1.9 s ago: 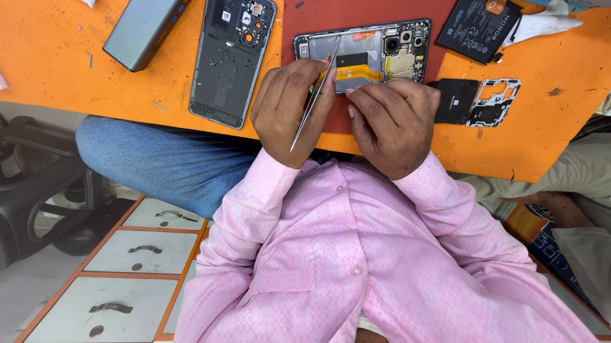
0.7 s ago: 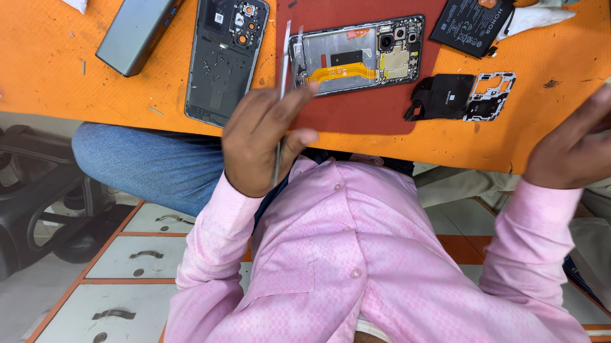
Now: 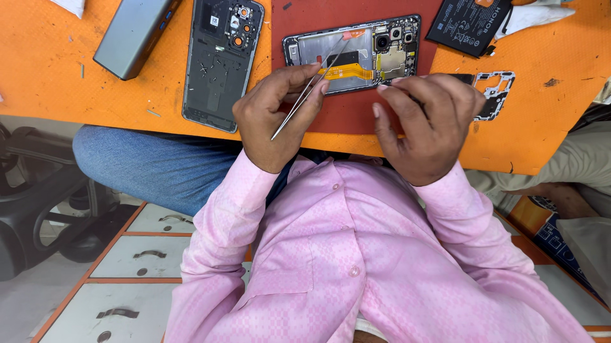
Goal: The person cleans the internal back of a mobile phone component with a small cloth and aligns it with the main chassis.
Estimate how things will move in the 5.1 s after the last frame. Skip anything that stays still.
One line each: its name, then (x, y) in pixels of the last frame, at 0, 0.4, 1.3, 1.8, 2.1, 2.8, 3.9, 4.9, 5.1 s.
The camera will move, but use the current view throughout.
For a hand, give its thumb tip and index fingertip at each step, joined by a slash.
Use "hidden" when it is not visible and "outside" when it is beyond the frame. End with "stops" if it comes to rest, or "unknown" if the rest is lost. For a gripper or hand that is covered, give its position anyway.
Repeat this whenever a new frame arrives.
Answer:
metal tweezers: (305, 93) (314, 90) (304, 88) (299, 70) (295, 73) (301, 74) (301, 73) (293, 73) (292, 68)
open phone chassis: (351, 54) (349, 52) (351, 50) (350, 52) (352, 51) (352, 46) (358, 43) (365, 47) (366, 52)
left hand: (320, 85)/(312, 66) (324, 92)/(319, 72) (314, 86)/(312, 75) (304, 73)/(297, 68) (318, 95)/(332, 67) (332, 90)/(331, 65) (324, 91)/(331, 62) (336, 96)/(325, 73) (335, 92)/(325, 72)
right hand: (382, 104)/(387, 90) (345, 99)/(351, 73) (344, 100)/(349, 70) (346, 98)/(349, 69) (375, 54)/(360, 26) (376, 39)/(369, 29) (365, 6)/(380, 3) (482, 50)/(466, 20) (522, 93)/(525, 67)

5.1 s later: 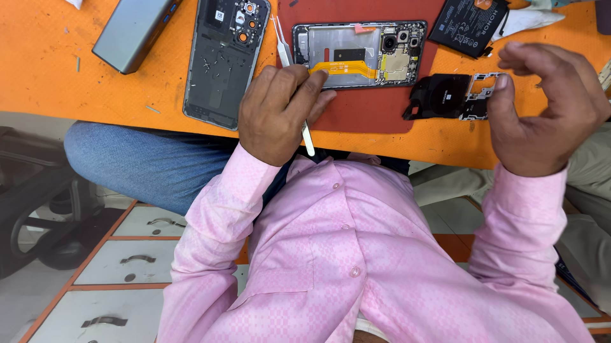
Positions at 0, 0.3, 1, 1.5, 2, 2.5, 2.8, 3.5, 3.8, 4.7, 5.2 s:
metal tweezers: (288, 69) (285, 71) (229, 124) (107, 126) (42, 117) (117, 127) (128, 113) (111, 114) (105, 115) (89, 91) (84, 88)
open phone chassis: (359, 54) (354, 49) (350, 53) (350, 53) (350, 53) (350, 53) (350, 53) (324, 64) (319, 78) (259, 89) (259, 89)
phone back cover: (226, 60) (226, 60) (226, 60) (226, 60) (226, 60) (201, 70) (191, 62) (178, 68) (174, 68) (163, 73) (176, 75)
black motherboard cover plate: (456, 96) (454, 100) (461, 95) (448, 106) stops
left hand: (329, 92)/(320, 72) (329, 82)/(316, 67) (279, 133)/(265, 111) (142, 101)/(117, 99) (114, 140)/(85, 99) (192, 139)/(133, 125) (206, 131)/(146, 114) (192, 122)/(129, 106) (188, 125)/(120, 104) (91, 112)/(90, 83) (98, 101)/(89, 80)
right hand: (507, 94)/(509, 69) (458, 122)/(487, 77) (474, 125)/(497, 69) (401, 143)/(406, 133) (360, 147)/(359, 133) (360, 138)/(361, 129) (328, 117)/(326, 102) (312, 104)/(306, 97) (315, 118)/(308, 108) (184, 156)/(172, 133) (184, 153)/(185, 138)

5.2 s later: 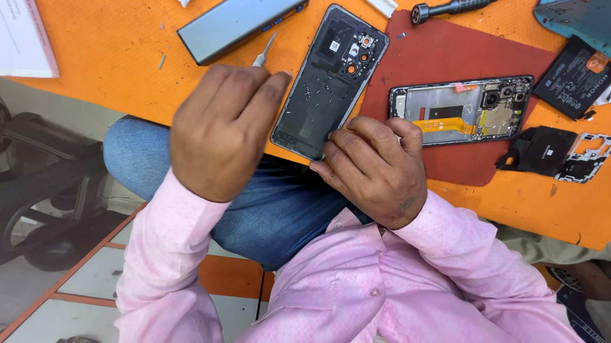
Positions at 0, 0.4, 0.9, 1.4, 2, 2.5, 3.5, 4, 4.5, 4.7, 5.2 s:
phone back cover: (329, 83) (336, 87) (343, 86) (345, 147) stops
tiny screws: (320, 91) (320, 91) (320, 91) (434, 74) (438, 56) (452, 52) (462, 67) (463, 52) (469, 53) (469, 68) (470, 73)
left hand: (272, 96)/(279, 74) (307, 109)/(313, 92) (320, 103)/(317, 90) (430, 76)/(427, 62) (423, 57)/(421, 48) (442, 56)/(438, 38) (449, 72)/(457, 55) (438, 60)/(446, 46) (449, 61)/(450, 47) (451, 71)/(463, 50) (446, 81)/(455, 63)
right hand: (317, 160)/(328, 146) (335, 167)/(343, 150) (342, 168)/(350, 145) (446, 93)/(456, 78) (458, 77)/(458, 64) (467, 73)/(470, 60) (461, 68)/(468, 69) (472, 80)/(472, 66) (482, 82)/(483, 59) (462, 76)/(469, 68) (457, 76)/(468, 72)

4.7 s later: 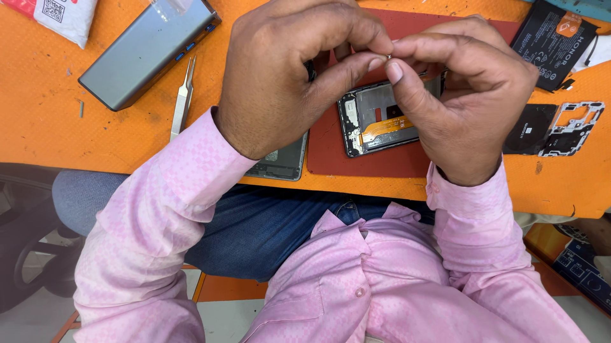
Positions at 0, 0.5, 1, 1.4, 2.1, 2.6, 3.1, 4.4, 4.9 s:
tiny screws: (389, 57) (391, 63) (383, 33) (386, 28) stops
left hand: (372, 62)/(375, 39) (371, 74)/(373, 53) (351, 47)/(357, 29) (329, 43)/(337, 34) (241, 103)/(232, 100) (240, 104)/(220, 99) (258, 117)/(249, 108) (365, 35)/(386, 4) (361, 31)/(379, 7)
right hand: (394, 61)/(400, 51) (388, 63)/(400, 56) (500, 44)/(490, 54) (334, 235)/(323, 222) (318, 203)/(305, 192) (290, 120)/(291, 106) (285, 118)/(277, 105) (421, 53)/outside (418, 49)/outside

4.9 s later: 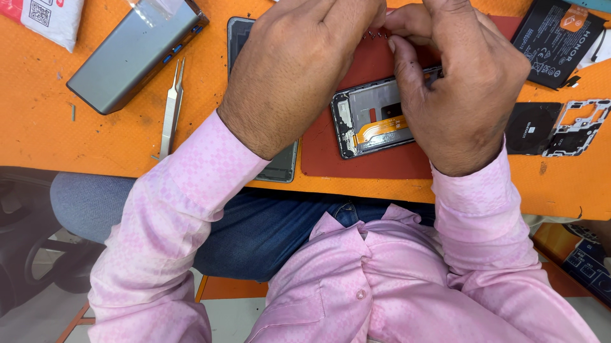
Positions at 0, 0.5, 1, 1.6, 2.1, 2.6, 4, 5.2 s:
left hand: (351, 35)/(369, 11) (252, 92)/(250, 86) (258, 97)/(263, 88) (273, 102)/(276, 79) (254, 100)/(254, 86) (243, 100)/(235, 85) (254, 106)/(245, 103) (342, 38)/(361, 7)
right hand: (411, 52)/outside (407, 57)/(402, 27) (303, 128)/(297, 107) (293, 129)/(301, 123) (301, 113)/(296, 95) (290, 106)/(273, 87) (293, 103)/(276, 87) (409, 45)/(406, 23)

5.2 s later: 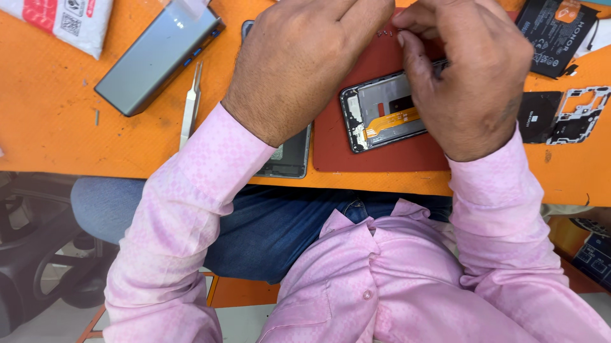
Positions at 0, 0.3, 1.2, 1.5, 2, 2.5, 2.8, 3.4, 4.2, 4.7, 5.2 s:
phone back cover: (288, 157) (288, 157) (288, 157) (288, 157) (288, 157) (288, 157) (288, 157) (288, 157) (288, 157) (288, 157) (284, 85)
left hand: (356, 37)/(375, 7) (358, 35)/(373, 5) (242, 107)/(231, 103) (245, 105)/(244, 101) (264, 121)/(257, 110) (269, 127)/(260, 109) (256, 127)/(257, 110) (259, 114)/(253, 101) (373, 59)/(368, 46) (317, 70)/(305, 56) (295, 130)/(246, 91)
right hand: (420, 43)/(418, 21) (421, 38)/(420, 10) (291, 113)/(271, 97) (290, 109)/(282, 93) (417, 67)/(423, 54) (431, 46)/(434, 32) (435, 48)/(436, 34) (446, 49)/(446, 31) (450, 102)/(459, 86) (452, 103)/(463, 94) (355, 137)/(355, 123)

